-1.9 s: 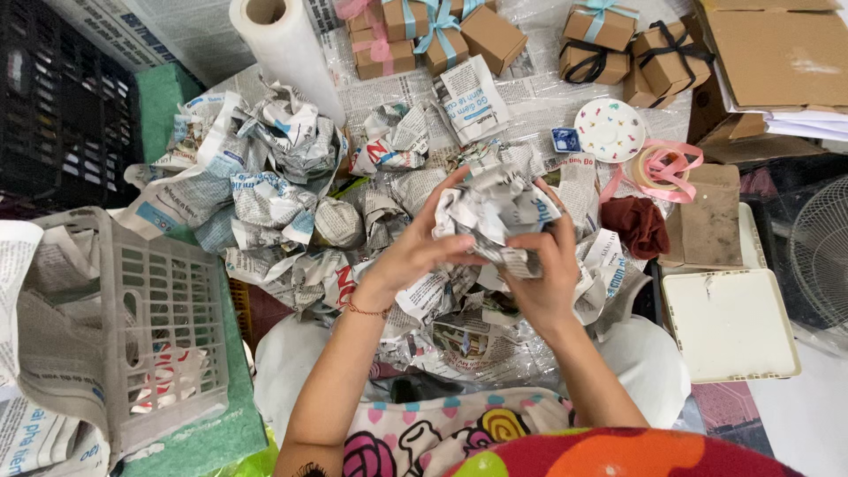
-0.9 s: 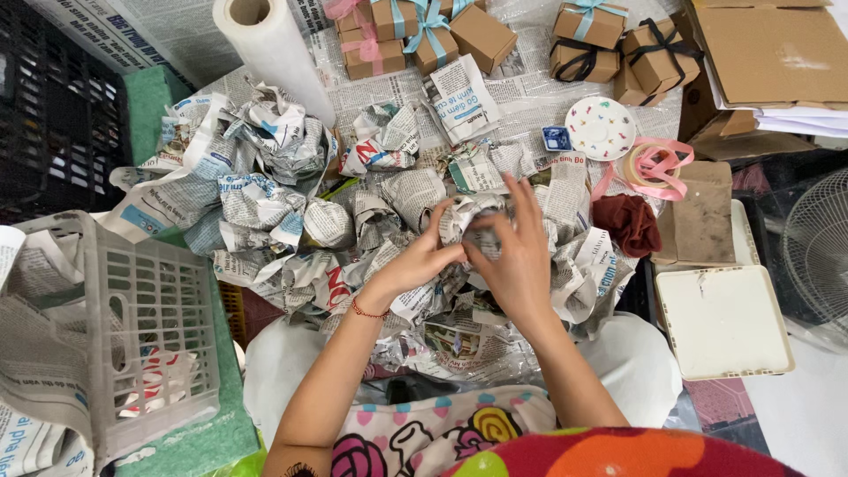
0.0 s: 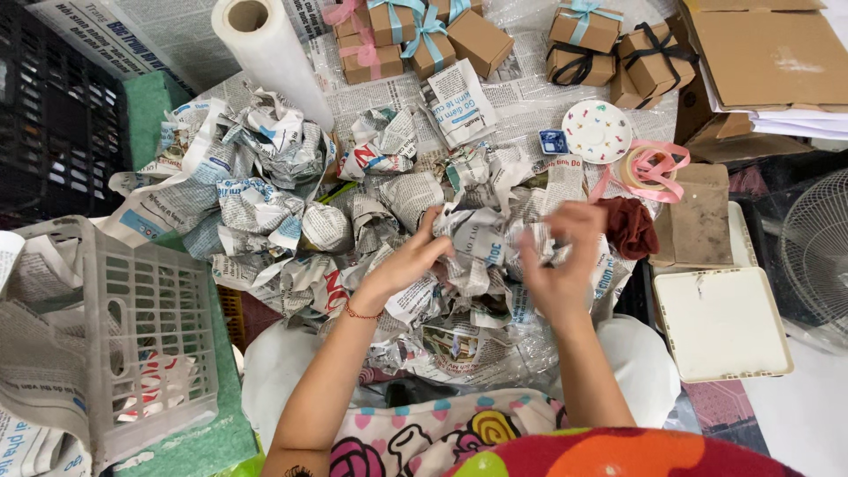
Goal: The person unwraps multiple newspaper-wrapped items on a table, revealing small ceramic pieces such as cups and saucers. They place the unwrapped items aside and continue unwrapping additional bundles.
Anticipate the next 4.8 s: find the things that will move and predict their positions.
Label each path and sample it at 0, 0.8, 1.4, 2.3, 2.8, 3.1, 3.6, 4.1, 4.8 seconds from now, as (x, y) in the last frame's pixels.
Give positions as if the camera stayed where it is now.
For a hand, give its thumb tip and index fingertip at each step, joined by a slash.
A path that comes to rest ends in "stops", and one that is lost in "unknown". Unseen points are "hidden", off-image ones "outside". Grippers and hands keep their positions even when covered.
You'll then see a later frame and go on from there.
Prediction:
newspaper sheet with blue headline: (474, 245) (471, 224) (466, 231) (432, 159) (498, 173) (496, 240) (529, 256) (511, 265) (486, 244)
small blue and white teacup: hidden (465, 243) (516, 235) (539, 96) (552, 93) stops
left hand: (449, 241)/(441, 207) (442, 241)/(442, 214) (456, 237)/(441, 216) (384, 182)/(377, 187) (444, 216)/(444, 213) (441, 230)/(436, 180) (446, 265)/(477, 198) (433, 233)/(453, 204) (443, 217)/(439, 217)
right hand: (514, 228)/(537, 209) (479, 279)/(486, 269) (539, 221)/(545, 205) (553, 104)/(564, 108) (513, 204)/(514, 190) (528, 238)/(531, 206) (562, 243)/(554, 201) (567, 246)/(562, 219) (554, 224)/(545, 222)

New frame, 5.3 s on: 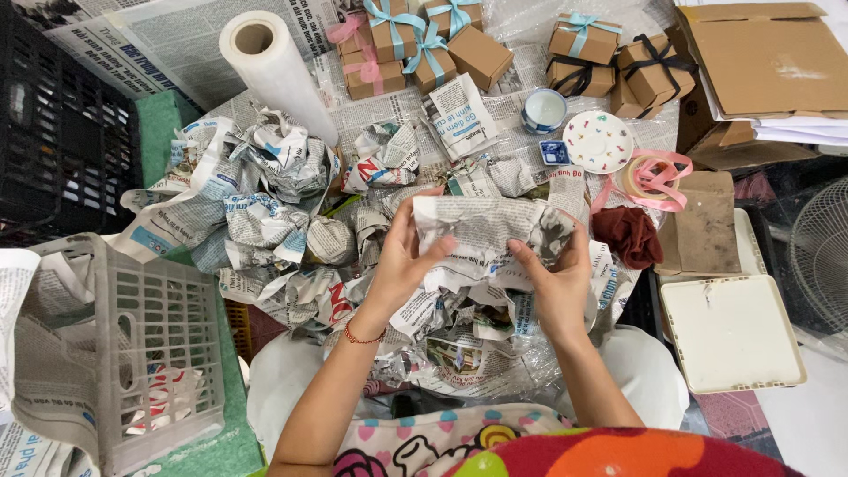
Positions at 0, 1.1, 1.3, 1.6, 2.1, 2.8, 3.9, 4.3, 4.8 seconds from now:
newspaper sheet with blue headline: (488, 238) (518, 234) (487, 238) (485, 261) (472, 288) (482, 248) (459, 117) (454, 110) (454, 110)
left hand: (450, 242)/(441, 204) (453, 238)/(454, 219) (431, 234)/(435, 230) (446, 266)/(436, 196) (418, 262)/(425, 272) (452, 289)/(452, 205) (388, 205)/(338, 157) (418, 250)/(416, 207) (450, 256)/(459, 242)
right hand: (513, 245)/(544, 215) (600, 229)/(612, 233) (553, 241)/(576, 215) (510, 271)/(506, 259) (537, 275)/(531, 293) (515, 260)/(535, 234) (446, 150)/(454, 143) (457, 160)/(455, 138) (467, 320)/(473, 296)

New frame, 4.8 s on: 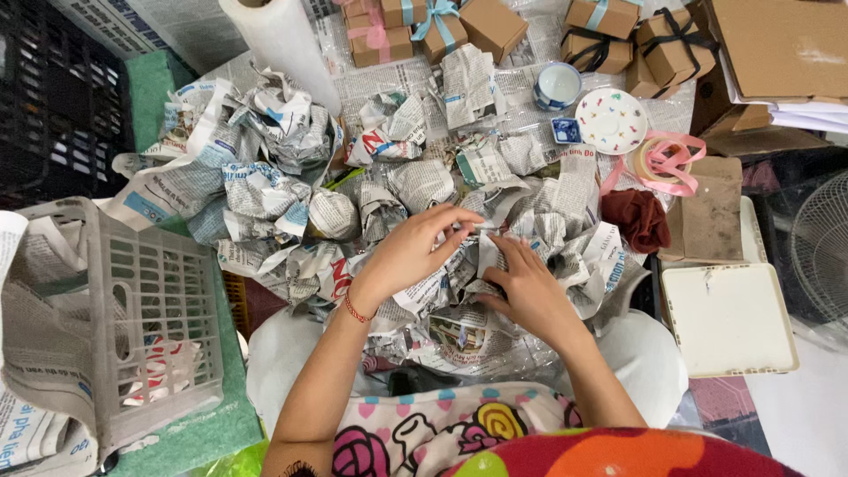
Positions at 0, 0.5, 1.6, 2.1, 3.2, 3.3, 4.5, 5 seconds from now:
newspaper sheet with green photo: (488, 258) (488, 260) (472, 231) (467, 209) (476, 220) (479, 221) (477, 244) (527, 244)
blue-grey cup with handle: hidden hidden (523, 241) (660, 164) (629, 167) (633, 167) (650, 167) (650, 167)
left hand: (468, 236)/(478, 222) (450, 251)/(463, 231) (435, 214)/(437, 195) (415, 189)/(423, 175) (429, 187)/(440, 176) (435, 187)/(447, 175) (415, 202)/(425, 200) (476, 259)/(440, 240)
right hand: (479, 302)/(487, 278) (512, 273)/(513, 253) (557, 262)/(561, 256) (682, 193)/(669, 202) (648, 188)/(653, 189) (648, 188)/(654, 191) (509, 245)/(534, 179) (534, 231)/(578, 189)

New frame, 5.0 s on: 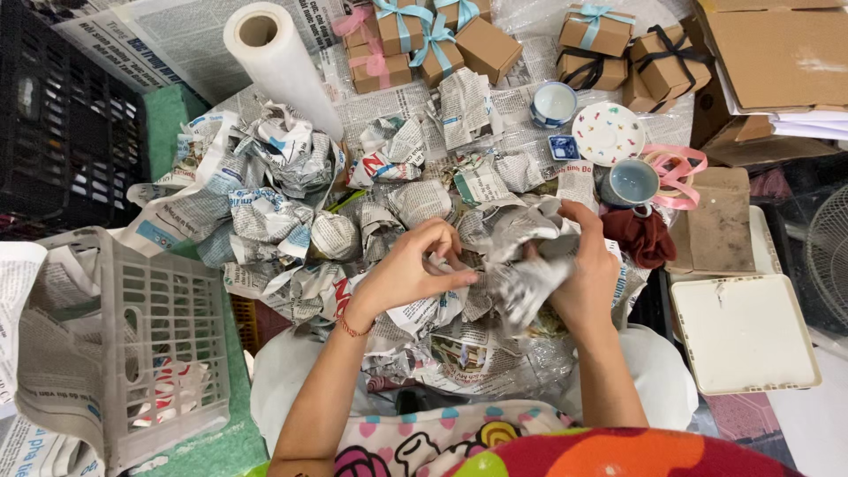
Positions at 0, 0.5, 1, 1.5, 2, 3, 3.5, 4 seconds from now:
newspaper sheet with green photo: (519, 258) (523, 261) (536, 262) (545, 252) (534, 241) (514, 238) (506, 243) (500, 262)
left hand: (469, 273)/(435, 256) (463, 247)/(467, 220) (489, 272)/(481, 247) (497, 280)/(494, 243) (454, 229)/(452, 216) (478, 272)/(483, 244) (491, 266)/(496, 261) (463, 243)/(459, 242)
right hand: (526, 245)/(566, 205) (535, 239)/(577, 201) (591, 222)/(606, 210) (599, 222)/(631, 201) (576, 247)/(617, 187) (528, 274)/(546, 220) (555, 283)/(560, 212) (567, 244)/(571, 242)

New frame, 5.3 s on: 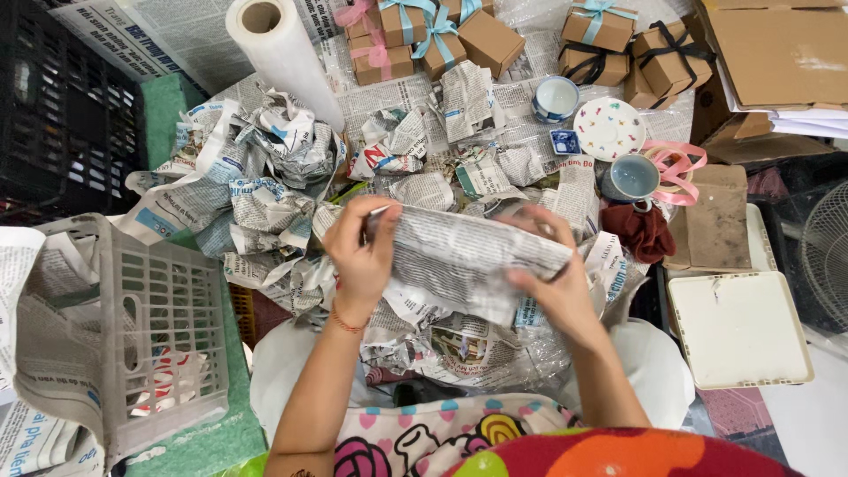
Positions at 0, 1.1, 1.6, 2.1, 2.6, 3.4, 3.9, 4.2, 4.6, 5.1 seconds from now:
newspaper sheet with green photo: (466, 262) (493, 290) (476, 250) (459, 96) (434, 71) stops
roll of plastic wrap: (285, 62) (285, 62) (285, 62) (285, 62) (285, 62) outside outside outside outside outside
left hand: (398, 209)/(388, 207) (429, 270)/(425, 281) (442, 249)/(442, 217) (328, 170)/(298, 141) (291, 173)/(273, 142) (251, 172)/(226, 148) (254, 175)/(232, 147) (252, 178)/(228, 150) (256, 180)/(232, 153) (260, 180)/(233, 155)
right hand: (519, 249)/(523, 235) (539, 270)/(546, 286) (508, 253)/(507, 231) (461, 136)/(461, 116) (331, 87)/(331, 7) outside outside outside outside outside

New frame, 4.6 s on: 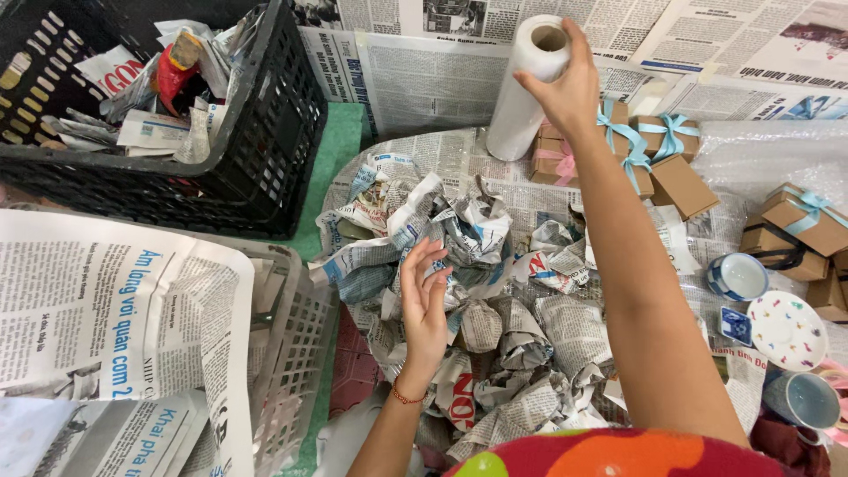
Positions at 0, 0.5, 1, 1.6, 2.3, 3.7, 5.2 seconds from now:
newspaper sheet with green photo: (666, 238) (666, 238) (666, 238) (666, 238) (642, 243) (615, 239) (706, 328)
left hand: (440, 276)/(428, 242) (441, 275)/(427, 243) (446, 272)/(433, 242) (462, 293)/(475, 269) (538, 323)/(561, 313) (621, 277)/(618, 237) (574, 461)/(583, 418)
right hand: (518, 76)/(566, 18) (514, 71)/(568, 18) (508, 75)/(575, 14) (567, 257)/(562, 234) (573, 276)/(615, 228) (620, 276)/(630, 245) outside/(665, 460)

